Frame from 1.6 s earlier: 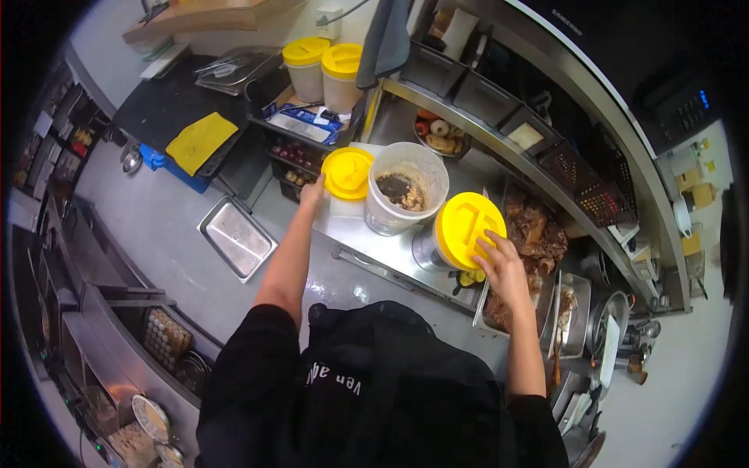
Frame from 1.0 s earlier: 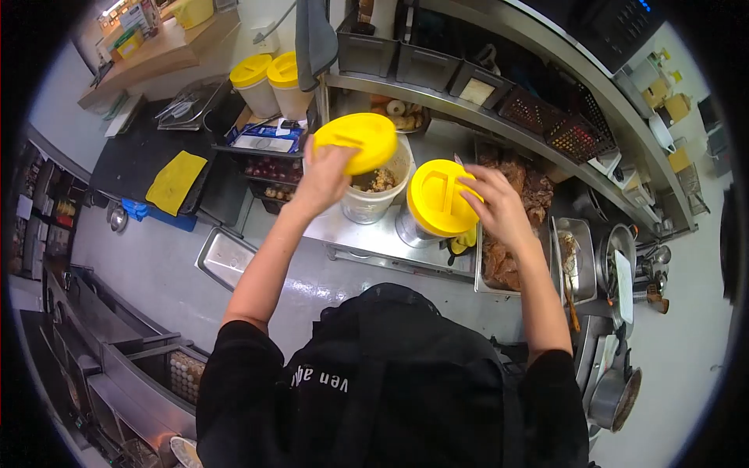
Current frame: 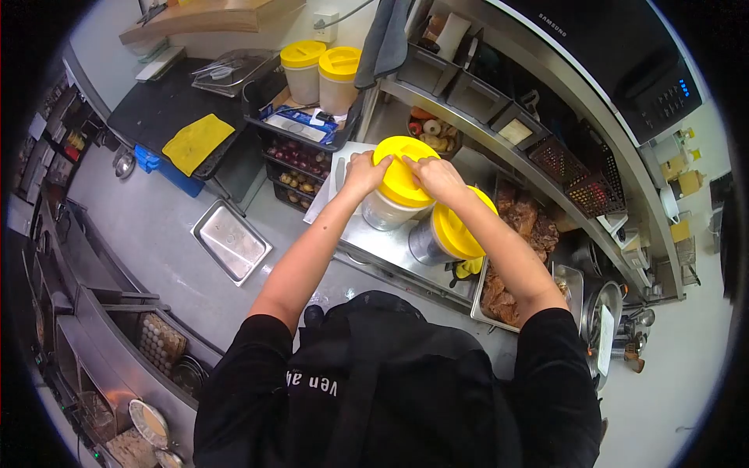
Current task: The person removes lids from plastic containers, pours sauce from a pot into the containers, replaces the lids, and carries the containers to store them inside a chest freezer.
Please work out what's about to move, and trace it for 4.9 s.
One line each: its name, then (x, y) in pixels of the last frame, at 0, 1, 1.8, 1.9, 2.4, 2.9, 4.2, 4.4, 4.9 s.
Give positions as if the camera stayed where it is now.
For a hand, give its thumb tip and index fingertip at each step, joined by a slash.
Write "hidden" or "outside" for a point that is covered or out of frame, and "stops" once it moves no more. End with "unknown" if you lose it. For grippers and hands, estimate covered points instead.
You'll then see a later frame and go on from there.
yellow round lid: (406, 171) (403, 173) (335, 198) (293, 216) (109, 295) (70, 268) (43, 184) (36, 184) (34, 177)
large labeled plastic tub: (391, 208) (390, 211) (339, 214) (299, 233) (143, 292) (94, 267) (56, 180) (49, 180) (44, 174)
yellow-lidded container of dark sauce: (454, 228) (454, 228) (452, 221) (443, 221) (342, 190) (165, 183) (74, 128) (70, 127) (70, 119)
left hand: (391, 160)/(373, 154) (387, 170)/(369, 160) (312, 209)/(308, 205) (270, 232)/(266, 224) (105, 316)/(108, 312) (66, 285)/(67, 283) (40, 190)/(41, 191) (33, 189)/(34, 190) (31, 180)/(32, 183)
right hand: (419, 177)/(408, 159) (412, 184)/(411, 170) (472, 213)/(472, 208) (466, 213)/(466, 206) (377, 180)/(375, 170) (179, 165)/(182, 162) (78, 119)/(80, 115) (73, 118)/(75, 116) (73, 111)/(75, 111)

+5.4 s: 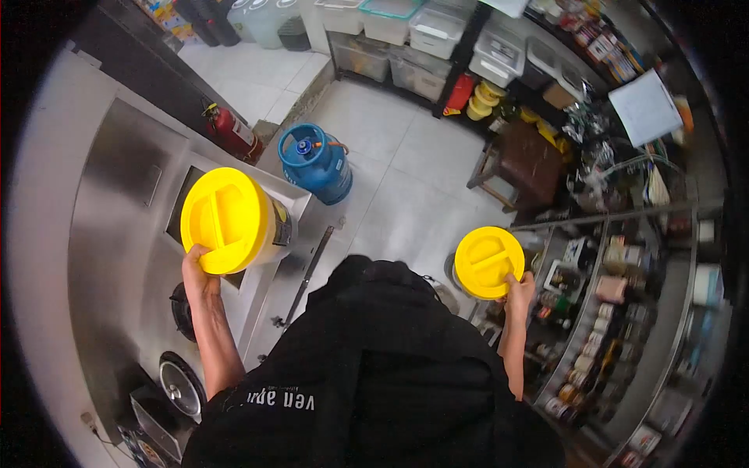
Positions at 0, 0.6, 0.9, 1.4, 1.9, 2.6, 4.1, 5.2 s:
yellow round lid: (224, 220) (241, 97) (226, 67) (200, 57) (162, 10) (120, 20) (86, 47) (65, 96)
large labeled plastic tub: (275, 228) (280, 98) (263, 63) (223, 52) (169, 7) (122, 18) (89, 44) (69, 89)
yellow-lidded container of dark sauce: (488, 263) (445, 64) (372, 17) outside outside outside (109, 21) (62, 103)
left hand: (204, 246)/(209, 236) (227, 112)/(226, 113) (215, 75)/(214, 79) (191, 62)/(188, 69) (155, 14)/(151, 20) (114, 24)/(111, 29) (84, 49)/(83, 52) (66, 92)/(66, 92)
right hand: (508, 275)/(516, 281) (466, 59)/(471, 59) (387, 10)/(393, 9) outside outside outside (111, 16)/(112, 13) (61, 103)/(61, 104)

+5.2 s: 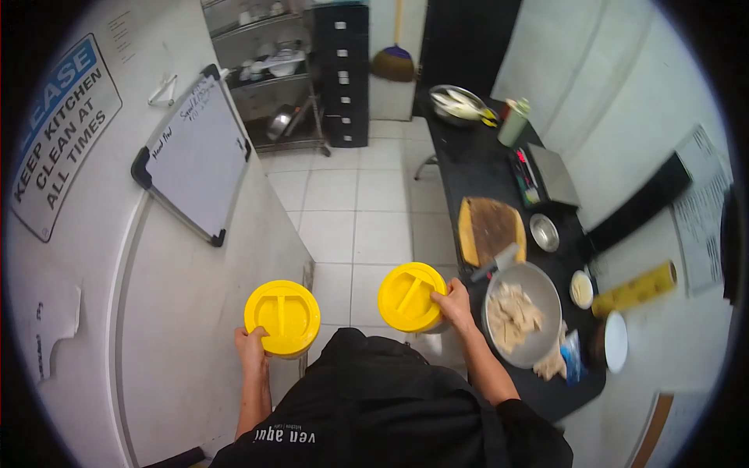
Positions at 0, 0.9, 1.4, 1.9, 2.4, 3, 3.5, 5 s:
yellow round lid: (282, 317) (330, 113) (374, 69) (414, 53) (441, 50) (447, 53) (447, 50) (409, 39)
large labeled plastic tub: (289, 350) (332, 125) (371, 72) (409, 54) (434, 51) (446, 54) (450, 53) (416, 41)
yellow-lidded container of dark sauce: (412, 298) (400, 107) (408, 61) (441, 58) (467, 64) (486, 70) (481, 63) (429, 36)
black door: (465, 49) (465, 49) (465, 49) (465, 49) (465, 49) (461, 32) (475, 43) (488, 28)
left hand: (263, 330)/(253, 328) (319, 114)/(312, 115) (366, 67)/(361, 67) (407, 49)/(404, 48) (437, 47)/(437, 49) (443, 48)/(440, 51) (444, 47)/(441, 49) (409, 38)/(407, 39)
right hand: (433, 295)/(445, 293) (410, 104)/(417, 107) (417, 60)/(422, 61) (448, 59)/(451, 61) (473, 64)/(475, 65) (492, 70)/(495, 71) (487, 63)/(490, 64) (433, 34)/(435, 36)

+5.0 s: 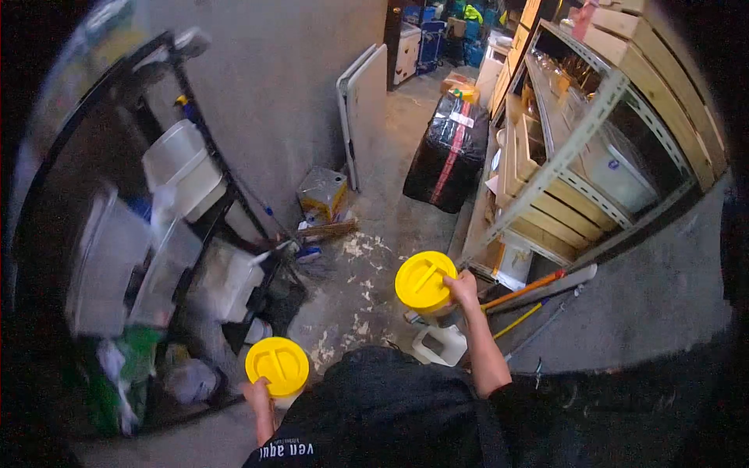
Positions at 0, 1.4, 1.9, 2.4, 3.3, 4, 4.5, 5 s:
yellow round lid: (276, 366) (395, 47) (410, 37) (418, 30) (456, 23) (488, 27) (493, 33) (494, 35)
large labeled plastic tub: (286, 395) (395, 49) (409, 39) (417, 32) (454, 24) (483, 28) (490, 36) (492, 39)
yellow-lidded container of dark sauce: (426, 283) (460, 76) (470, 55) (469, 42) (483, 31) (491, 38) stops
left hand: (265, 380)/(260, 379) (386, 44)/(384, 45) (404, 34)/(401, 34) (413, 27)/(410, 27) (452, 20)/(451, 21) (485, 24)/(485, 26) (490, 30)/(491, 31) (492, 31)/(493, 32)
right hand: (444, 279)/(453, 282) (471, 74)/(475, 75) (477, 55)/(480, 55) (475, 41)/(478, 42) (486, 30)/(487, 31) (492, 35)/(495, 38) (496, 38)/(498, 41) (500, 37)/(502, 39)

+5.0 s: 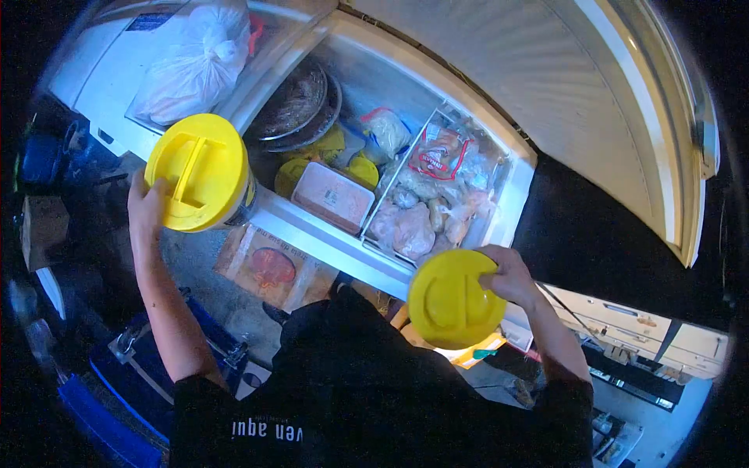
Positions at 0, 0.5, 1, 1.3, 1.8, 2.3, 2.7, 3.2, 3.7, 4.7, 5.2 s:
yellow round lid: (195, 171) (201, 168) (203, 172) (204, 173) (192, 202) (194, 210) (196, 210) (196, 212) (197, 215) (365, 135) (374, 150)
large labeled plastic tub: (239, 204) (222, 183) (222, 172) (225, 171) (246, 178) (247, 184) (246, 183) (247, 185) (242, 193) (377, 142) (379, 156)
yellow-lidded container of dark sauce: (455, 298) (401, 93) (374, 79) (387, 99) (372, 109) (368, 115) (367, 110) stops
left hand: (159, 182)/(156, 168) (163, 183)/(157, 169) (161, 189)/(151, 173) (164, 189)/(155, 170) (148, 212)/(132, 201) (150, 218)/(134, 203) (160, 210)/(145, 193) (160, 209)/(142, 193) (161, 204)/(141, 193) (335, 132)/(324, 117) (360, 149)/(353, 136)
right hand: (483, 280)/(472, 257) (425, 98)/(429, 96) (385, 84)/(389, 84) (392, 113)/(393, 110) (375, 121)/(376, 119) (361, 124)/(361, 118) (364, 119)/(366, 119) (358, 120)/(362, 130) (339, 127)/(348, 108) (391, 128)/(393, 118) (389, 145)/(394, 133)

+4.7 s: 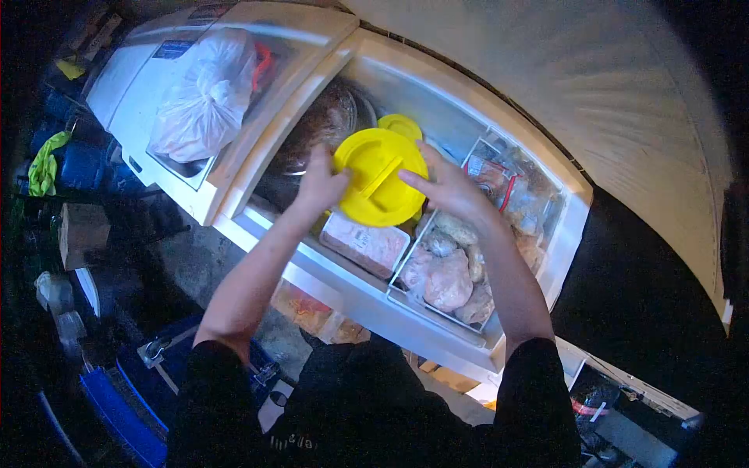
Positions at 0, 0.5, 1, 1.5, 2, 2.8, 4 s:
yellow round lid: (379, 177) (406, 185) (409, 193) (408, 191) (399, 193) (399, 193) hidden
large labeled plastic tub: (379, 193) (407, 196) (410, 201) (403, 203) (377, 214) (377, 214) hidden
steel tray with tied white plastic bag: (205, 99) (205, 99) (205, 99) (205, 99) (210, 101) (232, 156) (401, 164)
left hand: (348, 172)/(336, 154) (391, 183)/(384, 168) (392, 190)/(382, 175) (392, 198)/(375, 186) (165, 162)/(161, 171) (170, 162)/(183, 179) (349, 114)/(320, 88)
right hand: (406, 169)/(415, 154) (422, 181)/(429, 165) (448, 191)/(449, 181) (419, 224)/(420, 211) (349, 208)/(348, 199) (269, 149)/(280, 142) (418, 197)/(420, 199)

